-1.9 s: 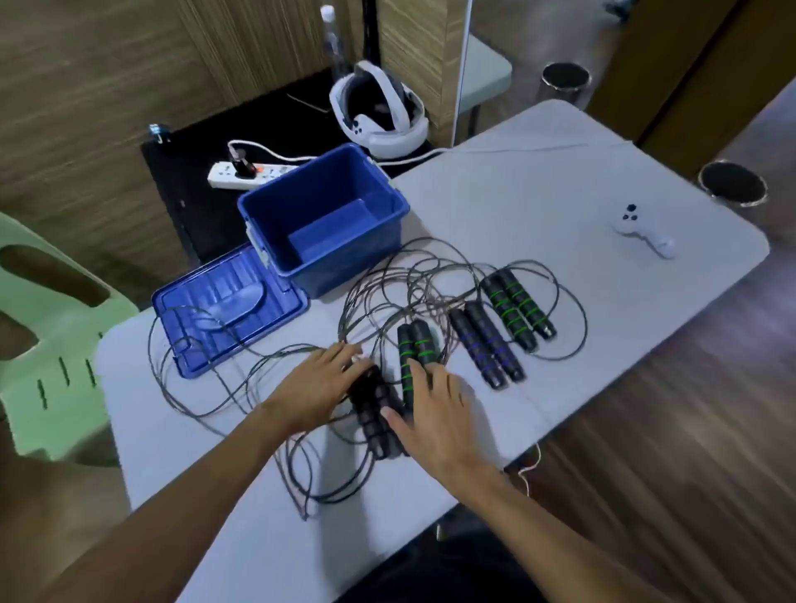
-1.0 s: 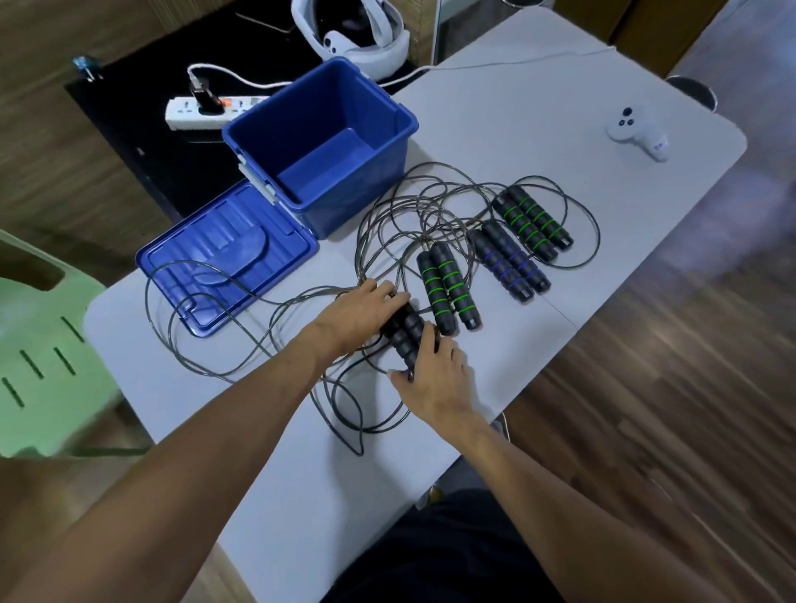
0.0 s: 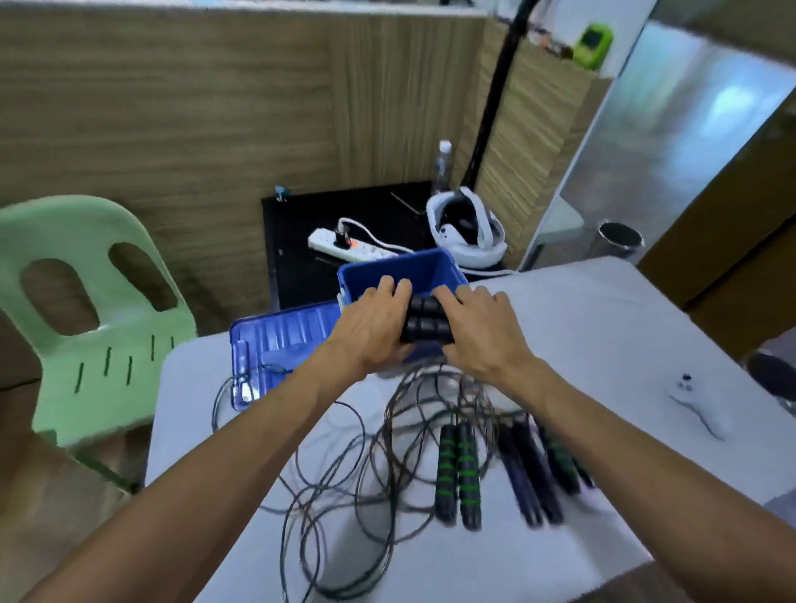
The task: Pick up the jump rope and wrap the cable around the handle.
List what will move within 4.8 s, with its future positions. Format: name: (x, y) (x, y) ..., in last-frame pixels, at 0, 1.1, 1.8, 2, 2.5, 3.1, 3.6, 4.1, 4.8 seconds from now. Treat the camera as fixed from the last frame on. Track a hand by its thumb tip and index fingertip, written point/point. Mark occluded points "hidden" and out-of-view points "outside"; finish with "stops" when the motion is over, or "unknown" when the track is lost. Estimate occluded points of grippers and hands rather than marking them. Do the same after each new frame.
jump rope with plain black handles: (425, 320) (475, 119) (508, 32) (501, 16) (485, 24) (498, 11) (506, 77) (538, 125) (533, 107)
left hand: (417, 332)/(402, 294) (442, 157)/(425, 118) (386, 134)/(388, 143) (392, 152)/(407, 167) (426, 184)/(443, 188) (517, 125)/(531, 164) (469, 159)/(459, 191) (542, 82)/(535, 119) (551, 160)/(571, 162)
right hand: (445, 335)/(440, 290) (487, 147)/(476, 106) (505, 83)/(500, 52) (490, 80)/(494, 43) (478, 81)/(490, 39) (463, 101)/(488, 46) (523, 128)/(513, 106) (516, 129)/(517, 98) (527, 130)/(529, 109)

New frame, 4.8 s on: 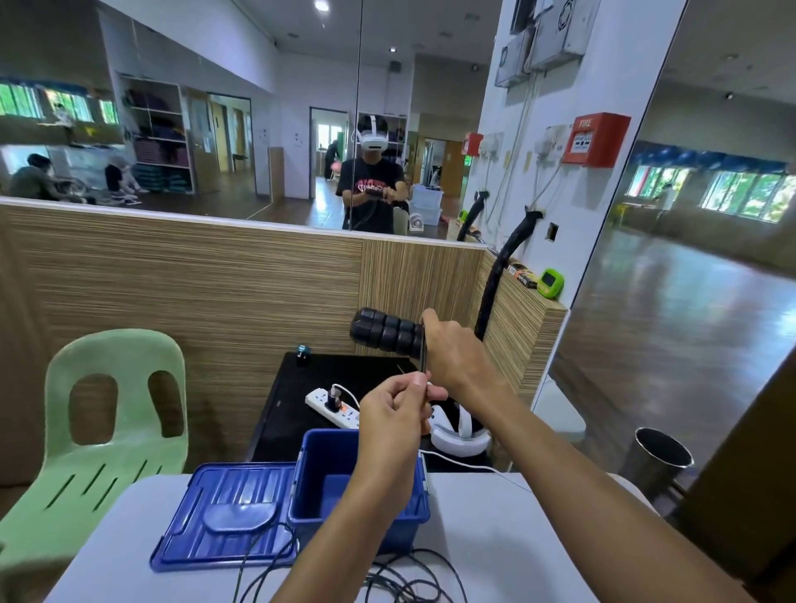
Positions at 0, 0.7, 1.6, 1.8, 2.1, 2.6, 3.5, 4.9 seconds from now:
jump rope with plain black handles: (403, 337) (397, 373) (392, 416) (392, 408) (379, 410) (389, 353) (392, 386) (372, 430)
left hand: (418, 376)/(437, 379) (399, 388)/(399, 397) (409, 372)/(384, 381) (402, 369)/(389, 377) (389, 358)/(382, 373) (391, 365)/(405, 387) (383, 389)/(378, 436) (384, 362)/(357, 388)
right hand: (430, 344)/(429, 331) (410, 395)/(403, 371) (405, 417)/(407, 391) (404, 403)/(410, 379) (391, 416)/(393, 368) (406, 363)/(414, 345) (380, 424)/(388, 382) (370, 452)/(381, 401)

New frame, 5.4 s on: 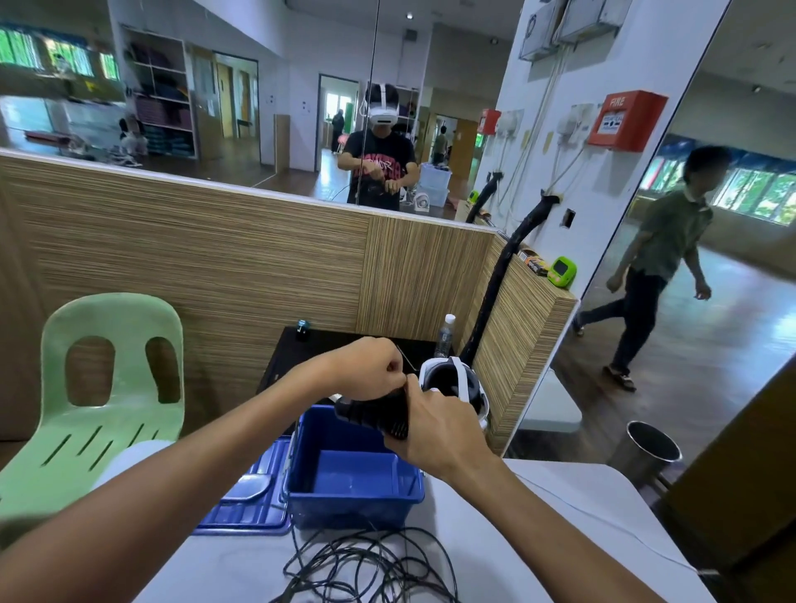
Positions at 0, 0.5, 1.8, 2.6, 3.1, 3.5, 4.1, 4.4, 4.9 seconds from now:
jump rope with plain black handles: (388, 413) (392, 365) (393, 389) (400, 379) (399, 389) (385, 456) (409, 382) (406, 344) (408, 357)
left hand: (403, 373)/(390, 386) (389, 422)/(402, 366) (389, 410)/(386, 410) (394, 399)/(405, 431) (382, 411)/(374, 444) (401, 400)/(369, 417) (419, 340)/(397, 350) (400, 356)/(400, 371) (394, 380)/(389, 405)
right hand: (383, 421)/(403, 384) (399, 385)/(413, 364) (387, 404)/(410, 368) (396, 395)/(415, 350) (384, 425)/(398, 373) (383, 482)/(377, 430) (389, 389)/(409, 344) (389, 358)/(411, 309) (391, 371)/(414, 323)

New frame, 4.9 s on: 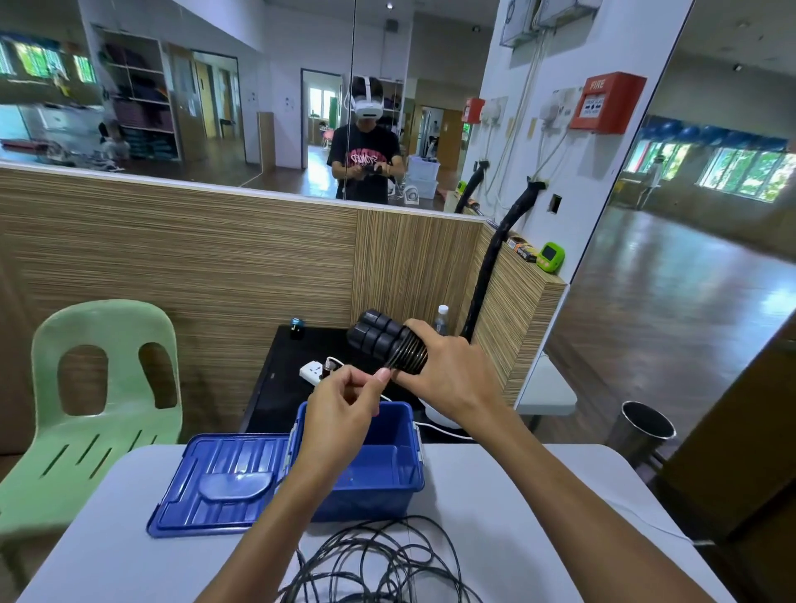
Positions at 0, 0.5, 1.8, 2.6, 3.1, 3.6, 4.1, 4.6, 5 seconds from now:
jump rope with plain black handles: (400, 347) (403, 357) (412, 367) (410, 357) (411, 361) (405, 426) (392, 399) (409, 358) (415, 353)
left hand: (387, 370)/(384, 394) (375, 378)/(372, 423) (385, 379)/(387, 370) (396, 389)/(403, 397) (366, 410)/(375, 432) (374, 398)/(360, 404) (401, 356)/(379, 360) (388, 378)/(391, 384) (383, 388)/(388, 404)
right hand: (384, 362)/(405, 314) (382, 397)/(395, 338) (386, 382)/(403, 323) (390, 368)/(412, 325) (391, 391)/(399, 339) (395, 458)/(386, 402) (374, 414)/(391, 365) (387, 374)/(409, 313) (397, 369)/(418, 318)

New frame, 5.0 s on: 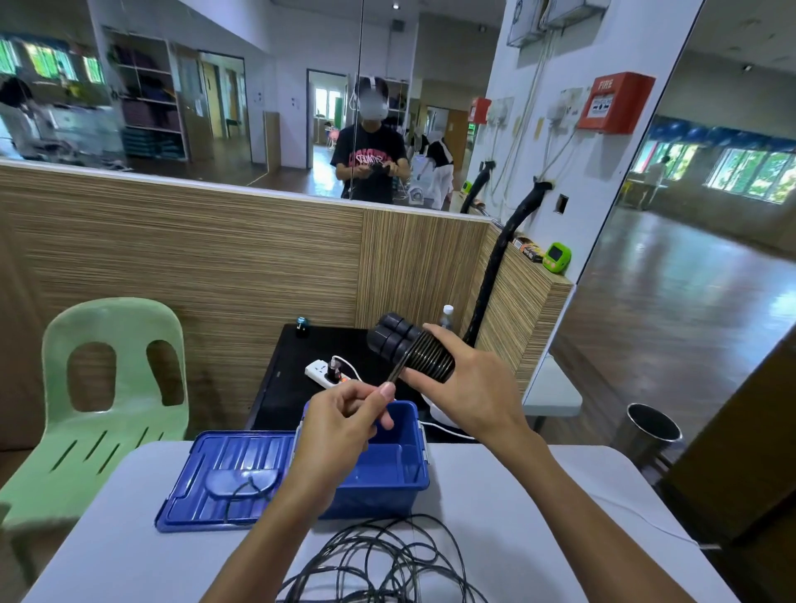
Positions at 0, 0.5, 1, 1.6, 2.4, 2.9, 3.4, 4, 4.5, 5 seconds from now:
jump rope with plain black handles: (422, 352) (417, 361) (405, 431) (403, 369) (419, 366) (420, 371) (416, 373) (423, 365) (411, 389) (427, 375)
left hand: (390, 386)/(395, 402) (384, 385)/(378, 419) (407, 384)/(380, 386) (399, 334)/(387, 355) (396, 351)/(403, 383) (397, 373)/(409, 418) (387, 377)/(378, 427) (407, 357)/(392, 411) (370, 397)/(365, 444) (383, 403)/(374, 446)
right hand: (404, 367)/(424, 317) (396, 393)/(404, 340) (386, 462)/(387, 388) (380, 388)/(411, 338) (395, 381)/(425, 328) (399, 387)/(426, 332) (399, 393)/(419, 320) (396, 386)/(425, 329) (393, 407)/(414, 342) (405, 388)/(430, 336)

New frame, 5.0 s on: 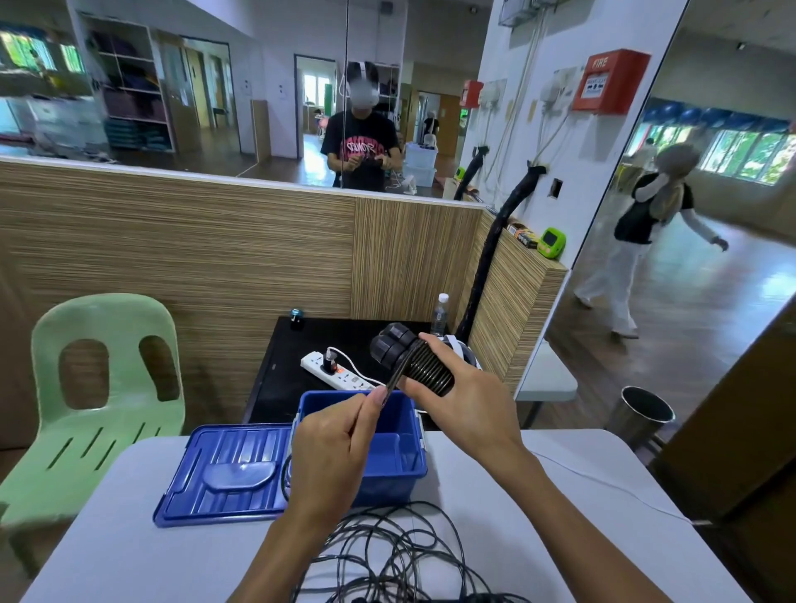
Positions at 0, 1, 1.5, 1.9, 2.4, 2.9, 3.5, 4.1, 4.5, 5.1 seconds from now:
jump rope with plain black handles: (422, 364) (388, 445) (394, 399) (398, 374) (402, 378) (412, 372) (409, 382) (410, 391) (411, 386) (414, 384)
left hand: (378, 394)/(369, 438) (384, 403)/(340, 404) (394, 356)/(372, 362) (375, 368)/(374, 376) (363, 386)/(369, 401) (375, 377)/(379, 373) (379, 364)/(378, 335) (379, 354)/(372, 348) (374, 357)/(382, 341) (377, 351)/(380, 340)
right hand: (400, 378)/(425, 325) (374, 485)/(359, 401) (372, 412)/(392, 356) (373, 388)/(398, 334) (382, 389)/(408, 339) (397, 379)/(403, 365) (410, 359)/(401, 398) (409, 360)/(394, 411) (413, 354)/(395, 405) (417, 351)/(395, 403)

